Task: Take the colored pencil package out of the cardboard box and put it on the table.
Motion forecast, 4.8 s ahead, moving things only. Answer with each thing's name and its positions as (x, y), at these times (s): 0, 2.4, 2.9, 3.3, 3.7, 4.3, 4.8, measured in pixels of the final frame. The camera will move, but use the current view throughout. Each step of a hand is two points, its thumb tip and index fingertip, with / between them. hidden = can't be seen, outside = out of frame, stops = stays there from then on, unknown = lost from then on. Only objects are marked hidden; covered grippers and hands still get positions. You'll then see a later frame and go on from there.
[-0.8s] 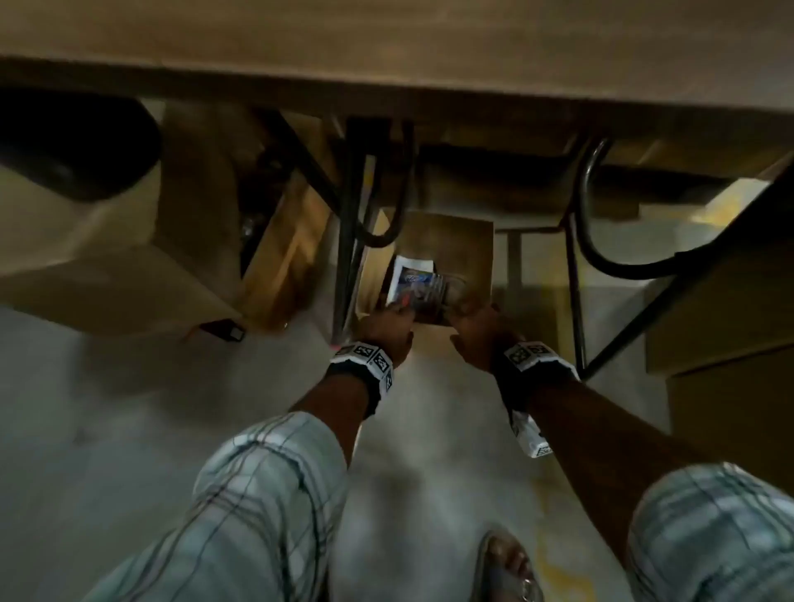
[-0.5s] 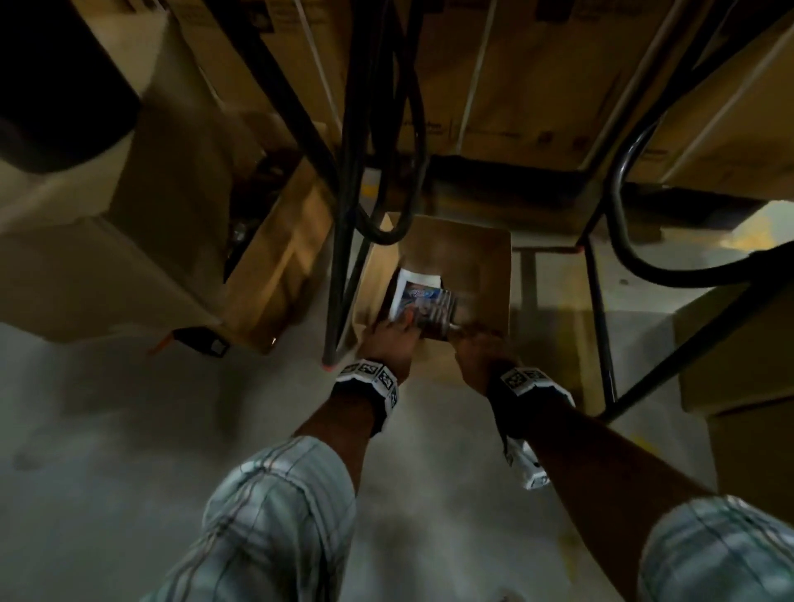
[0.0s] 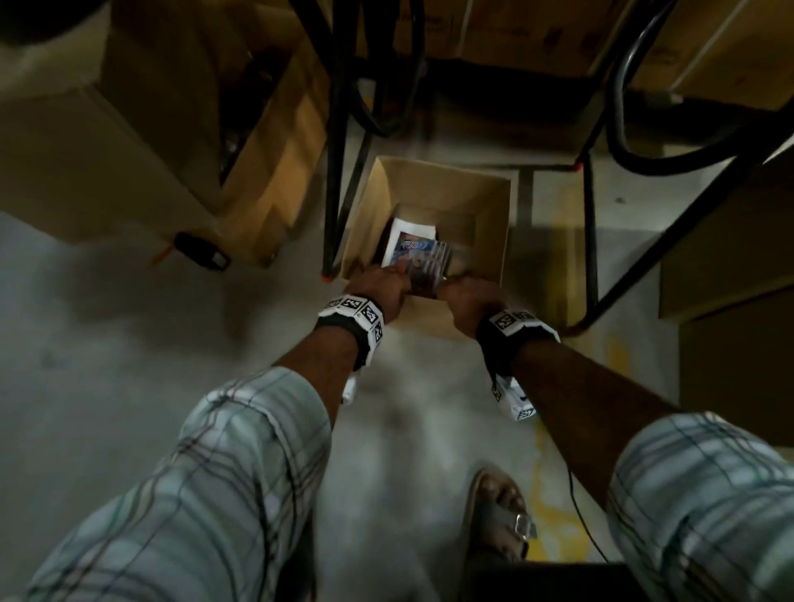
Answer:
small open cardboard box: (428, 238) (416, 371) stops

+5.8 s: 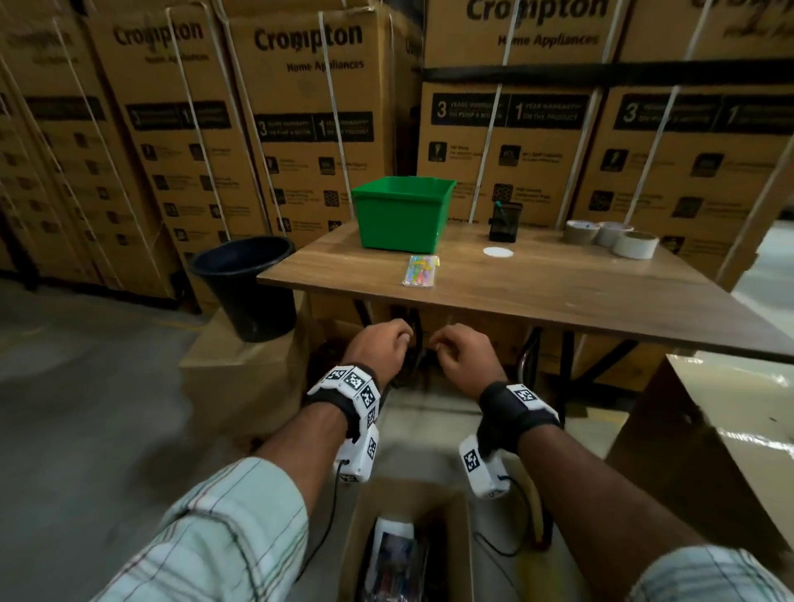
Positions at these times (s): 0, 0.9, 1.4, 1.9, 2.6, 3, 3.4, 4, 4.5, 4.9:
wide clear pack of colored pens: (395, 568) (395, 568) (395, 568) (398, 559) (405, 513) (417, 482) (429, 429) (471, 311) (493, 241) (472, 284)
left hand: (405, 336)/(410, 334) (385, 519)/(383, 523) (390, 572)/(388, 575) (385, 582)/(385, 585) (388, 520)/(390, 524) (403, 464)/(405, 461) (407, 405)/(410, 400) (433, 268)/(436, 271) (450, 233)/(466, 231) (440, 291)/(454, 287)
right hand: (441, 350)/(430, 348) (409, 549)/(414, 555) outside outside (419, 516)/(415, 508) (431, 477)/(427, 470) (458, 410)/(450, 410) (499, 285)/(499, 260) (519, 244)/(515, 238) (504, 308)/(486, 297)

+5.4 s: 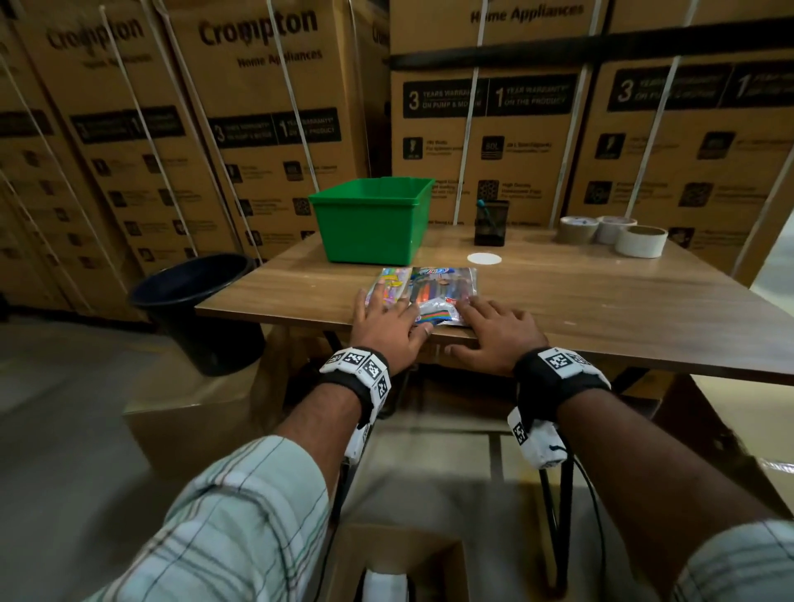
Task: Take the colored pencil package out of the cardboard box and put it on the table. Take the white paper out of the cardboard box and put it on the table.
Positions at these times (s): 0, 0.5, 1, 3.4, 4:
stack of white paper: (385, 587) (385, 587) (385, 587) (377, 591) (405, 582)
left hand: (427, 322)/(416, 303) (420, 340)/(410, 302) (380, 461)/(377, 473) (373, 594)/(378, 588) (372, 564)/(374, 566)
right hand: (448, 345)/(458, 298) (451, 365)/(461, 296) (420, 528)/(421, 523) outside/(405, 596) (410, 560)/(409, 542)

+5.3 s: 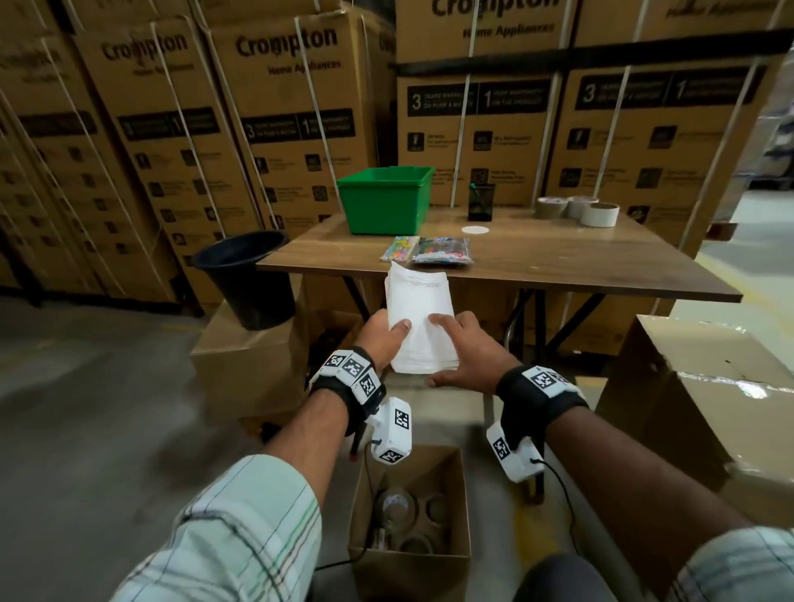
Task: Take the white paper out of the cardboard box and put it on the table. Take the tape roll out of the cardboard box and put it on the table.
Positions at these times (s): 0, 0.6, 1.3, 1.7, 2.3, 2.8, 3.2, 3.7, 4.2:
stack of white paper: (419, 319) (394, 297) (433, 287) (486, 276) (516, 253) (509, 256) stops
left hand: (407, 318)/(404, 318) (381, 300)/(376, 292) (417, 290)/(415, 285) (460, 296)/(462, 299) (478, 262)/(482, 258) (485, 275)/(490, 267) (447, 316)/(452, 319) (384, 433)/(384, 440) (386, 480)/(384, 489)
right hand: (428, 382)/(434, 314) (409, 341)/(413, 295) (462, 310)/(466, 310) (518, 301)/(514, 299) (541, 262)/(543, 261) (537, 255)/(546, 258) (487, 313)/(485, 319) (424, 475)/(427, 475) (389, 501)/(394, 505)

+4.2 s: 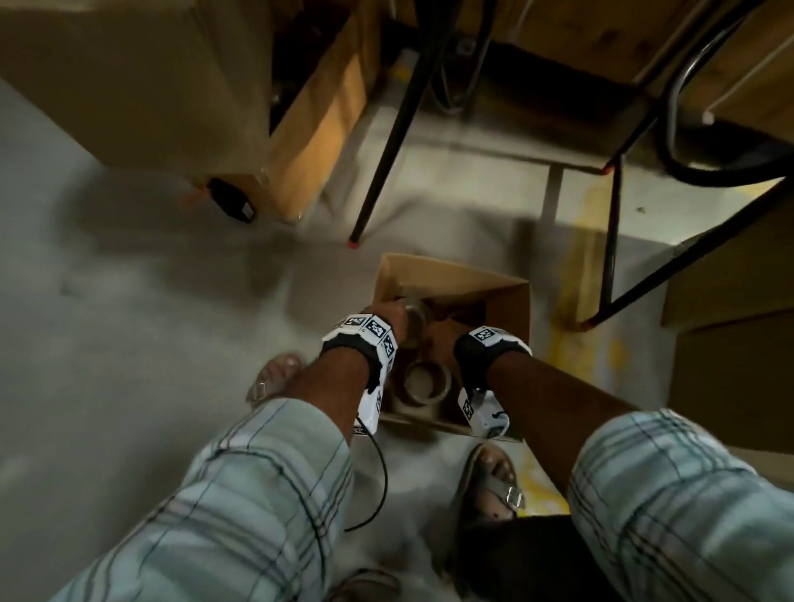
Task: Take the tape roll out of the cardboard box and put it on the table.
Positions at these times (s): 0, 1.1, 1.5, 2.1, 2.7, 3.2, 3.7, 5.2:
white and orange label roll: hidden hidden hidden (409, 346) (664, 317) hidden hidden hidden
left hand: (412, 322)/(407, 327) (404, 323)/(410, 320) (406, 317)/(416, 314) (398, 310)/(411, 309) (554, 305)/(527, 216) outside unknown
right hand: (414, 353)/(419, 351) (403, 344)/(413, 335) unknown

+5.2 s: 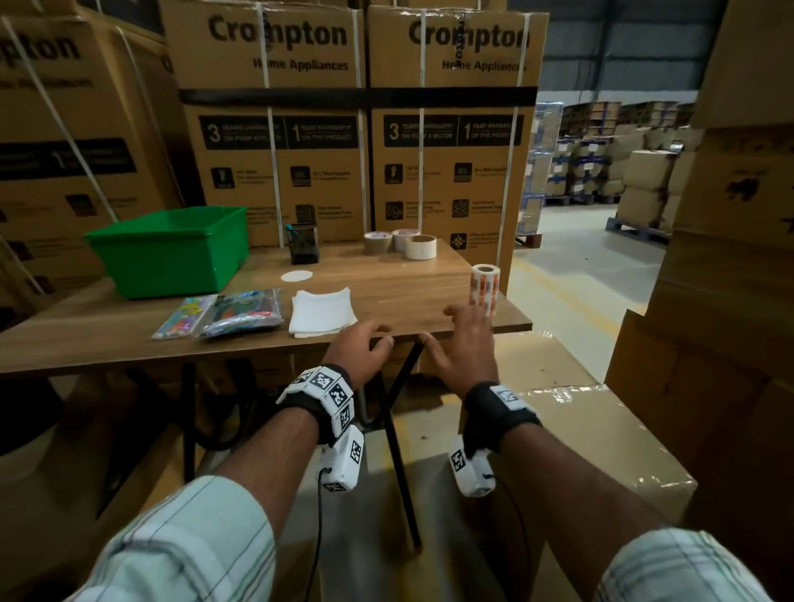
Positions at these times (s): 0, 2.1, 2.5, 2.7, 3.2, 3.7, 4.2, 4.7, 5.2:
clear tape roll: outside outside hidden hidden hidden (228, 591) (175, 518) (319, 304) (369, 279)
clear tape roll with red mark: hidden hidden outside outside outside (288, 561) (310, 470) (395, 314) (419, 290)

